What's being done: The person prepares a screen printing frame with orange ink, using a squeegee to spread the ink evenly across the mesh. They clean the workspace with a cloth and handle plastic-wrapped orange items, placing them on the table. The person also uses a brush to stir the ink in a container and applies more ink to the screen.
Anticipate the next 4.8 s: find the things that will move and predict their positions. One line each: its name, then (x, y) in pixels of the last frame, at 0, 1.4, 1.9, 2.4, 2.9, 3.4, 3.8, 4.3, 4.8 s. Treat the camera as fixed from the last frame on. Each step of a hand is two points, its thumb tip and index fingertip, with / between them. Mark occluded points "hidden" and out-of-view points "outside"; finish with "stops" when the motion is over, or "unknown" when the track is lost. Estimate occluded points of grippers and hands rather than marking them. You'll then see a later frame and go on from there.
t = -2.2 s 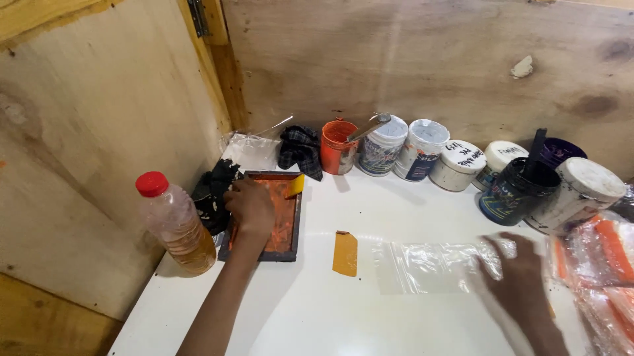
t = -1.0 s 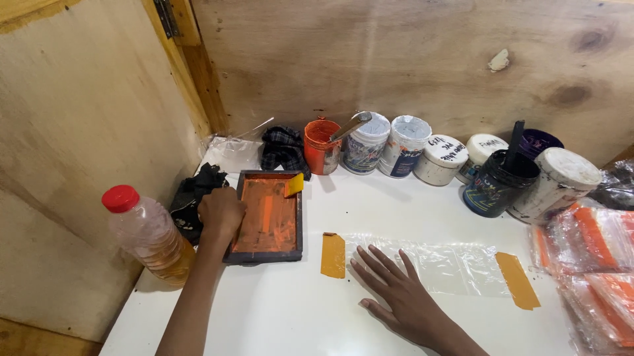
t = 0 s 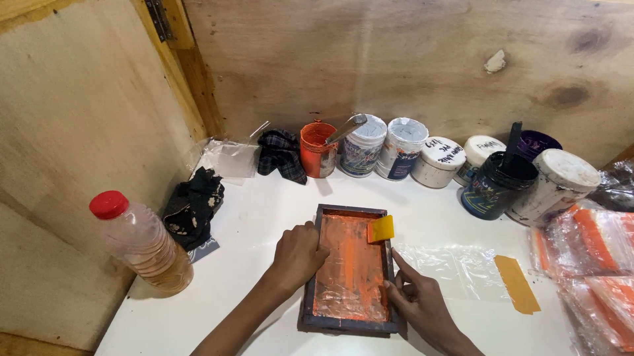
small yellow squeegee: (380, 229) (380, 229) (373, 234) (367, 218) (353, 224) (356, 234) stops
orange ink container: (318, 150) (318, 150) (318, 150) (318, 150) (318, 150) (318, 150) (315, 150) (319, 161) (326, 171)
wooden-handled metal spatula: (344, 131) (344, 131) (344, 131) (344, 131) (344, 131) (344, 131) (344, 131) (336, 148) (363, 149)
left hand: (316, 249)/(308, 251) (326, 221)/(316, 220) (321, 225)/(333, 214) (320, 225)/(331, 214) (320, 225)/(331, 213) (316, 214)/(319, 201) (321, 178)/(283, 145) (331, 188)/(299, 151) (330, 200)/(316, 150)
right hand: (386, 286)/(392, 248) (396, 259)/(404, 229) (372, 233)/(378, 215) (379, 220)/(374, 203) (363, 229)/(359, 220) (365, 231)/(363, 219) (352, 152)/(361, 109) (335, 140)/(337, 133) (382, 126)/(375, 129)

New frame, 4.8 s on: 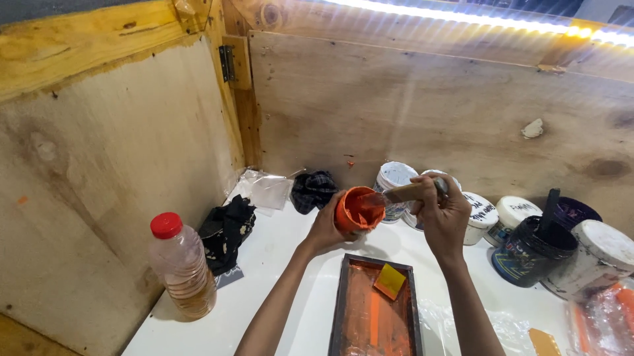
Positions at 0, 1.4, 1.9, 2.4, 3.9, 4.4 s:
orange ink container: (359, 212) (364, 218) (365, 217) (366, 218) (370, 226) (370, 226)
wooden-handled metal spatula: (399, 195) (465, 193) (474, 190) (480, 192) (461, 230) (437, 233)
left hand: (362, 241)/(352, 191) (369, 245)/(359, 199) (371, 247)/(362, 200) (369, 248)/(360, 208) (348, 206)/(355, 221) (348, 205)/(358, 220)
right hand: (426, 178)/(418, 179) (557, 185)/(540, 206) (575, 191)/(556, 204) (576, 194)/(560, 208) (533, 170)/(521, 188) (482, 175)/(474, 191)

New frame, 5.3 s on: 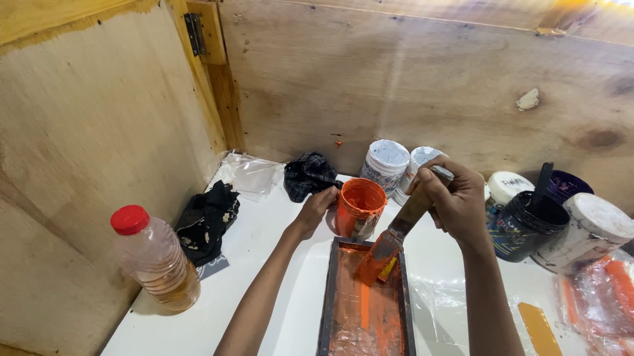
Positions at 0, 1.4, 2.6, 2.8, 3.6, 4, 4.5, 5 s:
wooden-handled metal spatula: (398, 229) (479, 203) (472, 177) (461, 177) (406, 186) stops
left hand: (342, 187)/(352, 200) (332, 184)/(347, 199) (329, 192)/(330, 186) (330, 190)/(329, 188) stops
right hand: (423, 168)/(417, 178) (580, 148)/(557, 165) (571, 162)/(557, 178) (565, 156)/(549, 172) (462, 148)/(457, 163) (467, 155)/(474, 159) (398, 251)/(386, 240) (388, 264)/(369, 244)

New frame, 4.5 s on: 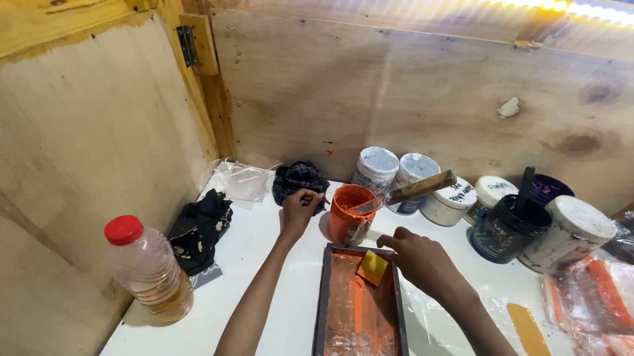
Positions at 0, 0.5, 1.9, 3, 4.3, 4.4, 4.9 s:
small yellow squeegee: (372, 267) (370, 267) (369, 266) (358, 254) stops
left hand: (323, 193)/(320, 198) (322, 193)/(320, 198) (322, 194)/(319, 194) (334, 264)/(336, 244) (335, 268)/(335, 241) stops
right hand: (389, 254)/(377, 244) (380, 267)/(361, 248) (374, 264)/(373, 260) (359, 260)/(360, 253) (359, 260)/(358, 252) (360, 261)/(359, 253) (363, 264)/(359, 259)

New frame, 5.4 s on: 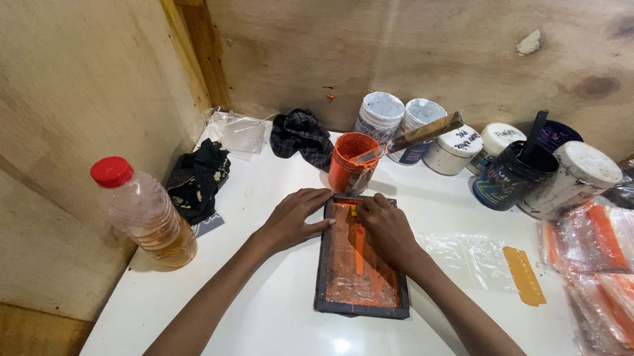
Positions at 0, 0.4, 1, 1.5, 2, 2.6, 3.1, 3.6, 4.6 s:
small yellow squeegee: (354, 210) (354, 211) (354, 212) (353, 214) (351, 228) (354, 243) (357, 262) (361, 272) (388, 215)
right hand: (365, 218)/(358, 212) (367, 219)/(357, 213) (366, 222)/(355, 215) (363, 226)/(355, 219) (365, 236)/(356, 231) (366, 250)/(360, 243) (369, 269)/(360, 259) (368, 271)/(369, 271) (394, 211)/(398, 201)

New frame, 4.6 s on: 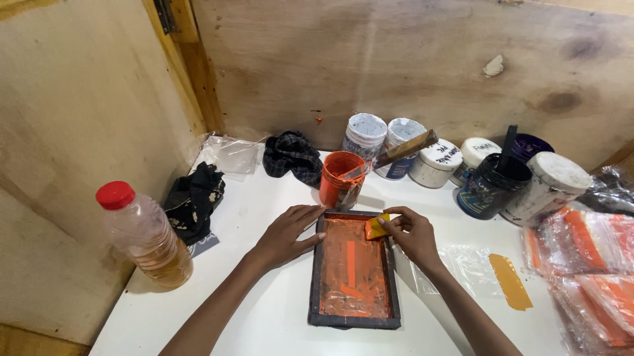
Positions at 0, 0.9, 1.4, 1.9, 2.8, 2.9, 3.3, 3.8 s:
orange ink container: (342, 180) (342, 180) (337, 163) stops
left hand: (326, 234)/(325, 210) (335, 227)/(342, 211) (344, 203)/(341, 191) (329, 226)/(312, 206) (324, 237)/(318, 216) stops
right hand: (381, 222)/(385, 212) (404, 248)/(394, 228) (403, 248)/(394, 227) (399, 251)/(392, 227) (390, 257)/(386, 227) stops

